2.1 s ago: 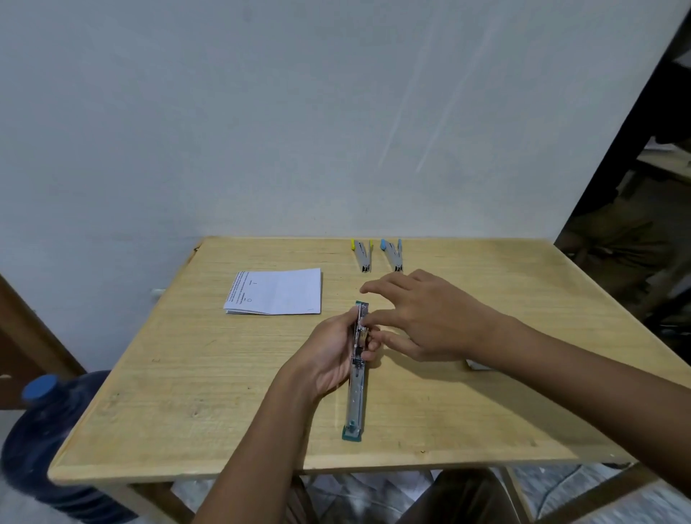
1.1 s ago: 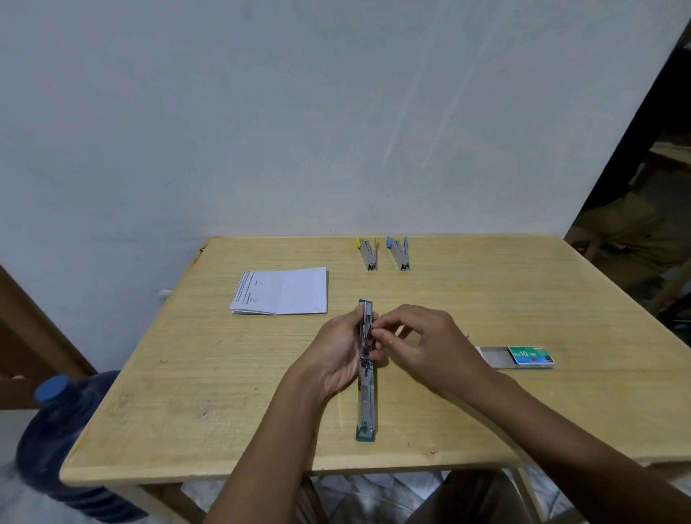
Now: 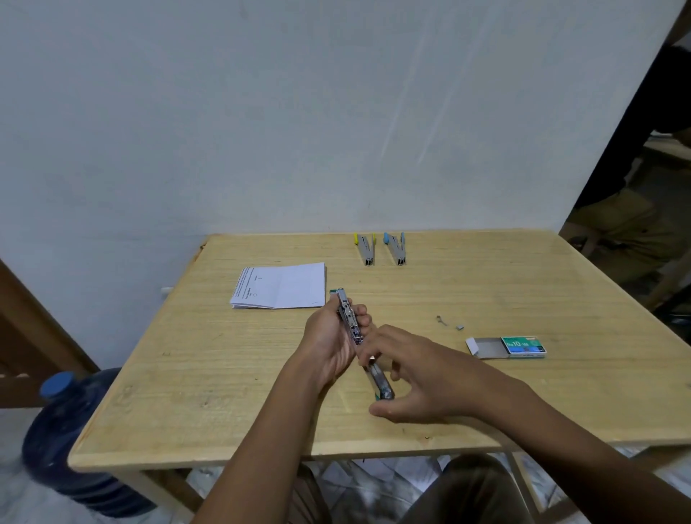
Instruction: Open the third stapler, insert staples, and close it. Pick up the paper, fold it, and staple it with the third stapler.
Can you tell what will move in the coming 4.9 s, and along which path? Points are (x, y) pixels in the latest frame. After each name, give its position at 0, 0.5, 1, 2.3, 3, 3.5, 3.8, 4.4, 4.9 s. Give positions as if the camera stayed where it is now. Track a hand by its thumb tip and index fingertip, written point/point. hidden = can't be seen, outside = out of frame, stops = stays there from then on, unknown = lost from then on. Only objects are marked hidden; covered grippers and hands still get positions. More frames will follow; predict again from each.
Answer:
green stapler: (358, 341) (372, 323) (372, 322) (413, 310) (421, 308) (399, 300) (353, 287) (359, 268) (387, 258)
folded white paper: (280, 286) (280, 286) (280, 286) (281, 284) (302, 282) (311, 291) (311, 297) (328, 298) (340, 294)
left hand: (339, 297)/(353, 305) (364, 296)/(389, 305) (359, 291)/(391, 303) (257, 290)/(248, 287) (329, 305)/(315, 296) (338, 311)/(300, 279) (340, 317)/(299, 283) (343, 286)/(319, 245) (334, 281)/(340, 281)
right hand: (369, 410)/(357, 363) (380, 298)/(378, 283) (369, 287)/(360, 297) (405, 269)/(389, 293) (418, 266)/(399, 284) (389, 262)/(379, 287) (339, 295)/(353, 301) (336, 278)/(334, 277) (360, 258)/(358, 261)

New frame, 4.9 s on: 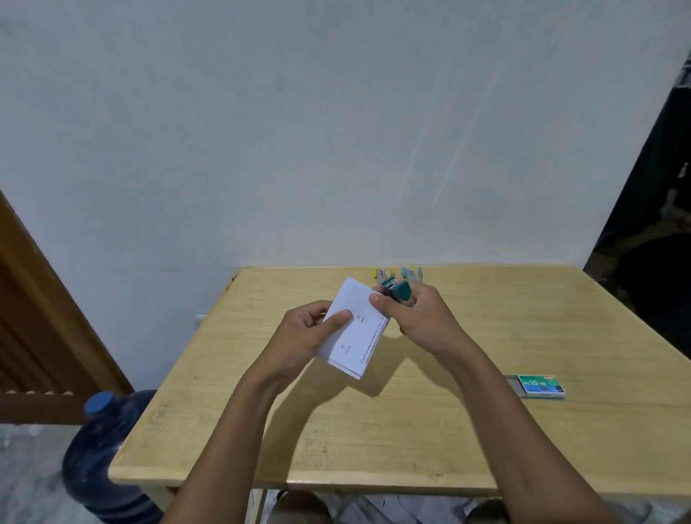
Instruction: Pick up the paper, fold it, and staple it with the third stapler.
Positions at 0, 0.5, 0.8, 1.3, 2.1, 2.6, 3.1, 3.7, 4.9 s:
green stapler: (399, 294) (416, 300) (415, 313) (414, 315) (401, 344) (374, 337) (377, 341) (386, 343) (384, 318)
folded white paper: (354, 327) (354, 313) (354, 306) (355, 292) (345, 291) (332, 293) (337, 298) (343, 298) (351, 330)
left hand: (349, 315)/(356, 315) (338, 305)/(340, 308) (344, 313)/(349, 307) (367, 314)/(368, 314) (360, 308)/(363, 312) (352, 310)/(356, 307) (356, 310)/(360, 317) (350, 312)/(352, 308) (346, 331)/(338, 302)
right hand: (374, 294)/(373, 297) (385, 301)/(392, 308) (384, 306)/(387, 310) (380, 303)/(385, 309) (382, 325)/(380, 324) (357, 333)/(358, 325) (359, 320)/(358, 322) (367, 315)/(362, 322) (364, 323)/(362, 336)

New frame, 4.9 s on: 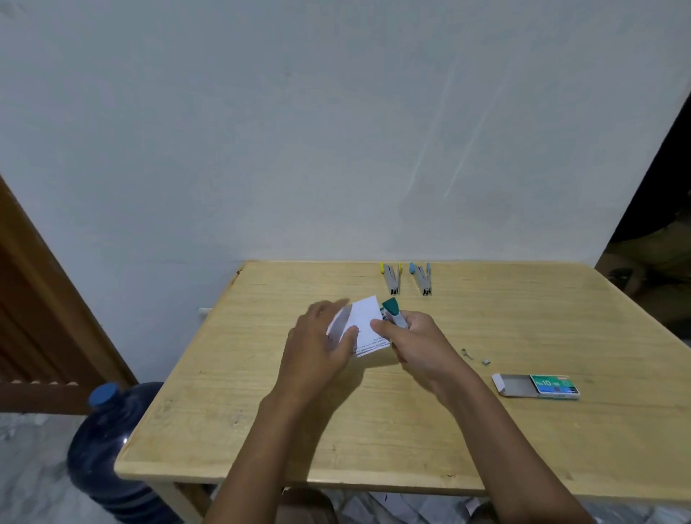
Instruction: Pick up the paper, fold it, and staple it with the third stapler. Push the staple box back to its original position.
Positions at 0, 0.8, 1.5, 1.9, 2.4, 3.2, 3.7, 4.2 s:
green stapler: (394, 314) (361, 291) (354, 287) (352, 279) stops
folded white paper: (361, 326) (314, 321) (305, 314) (299, 304) (290, 283) (283, 276) stops
left hand: (355, 328)/(346, 298) (322, 330)/(310, 340) (315, 326)/(307, 325) (306, 315)/(300, 312) (297, 288)/(286, 286) (310, 293)/(283, 270) (382, 358)/(375, 350) (499, 386)/(494, 378)
right hand: (373, 319)/(371, 333) (366, 302)/(371, 289) (346, 302)/(353, 301) (348, 287)/(355, 276) (353, 289)/(355, 277) (355, 285)/(360, 273) (441, 332)/(433, 326) (559, 380)/(559, 367)

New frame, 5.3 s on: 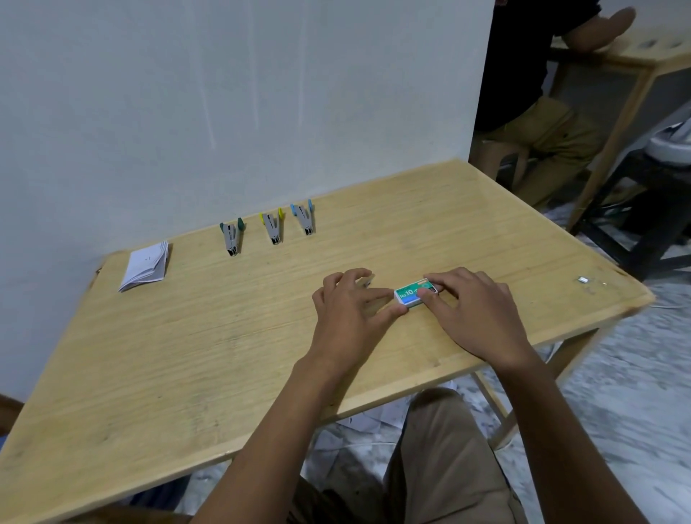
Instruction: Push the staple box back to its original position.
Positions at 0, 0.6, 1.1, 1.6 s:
green and blue staple box: (415, 293) (415, 293) (415, 294) (399, 316)
left hand: (406, 301)/(396, 286) (405, 296)/(384, 271) (372, 296)/(378, 286) (357, 337)/(365, 322)
right hand: (424, 284)/(427, 268) (422, 284)/(428, 263) (401, 305)/(408, 279) (382, 325)/(393, 297)

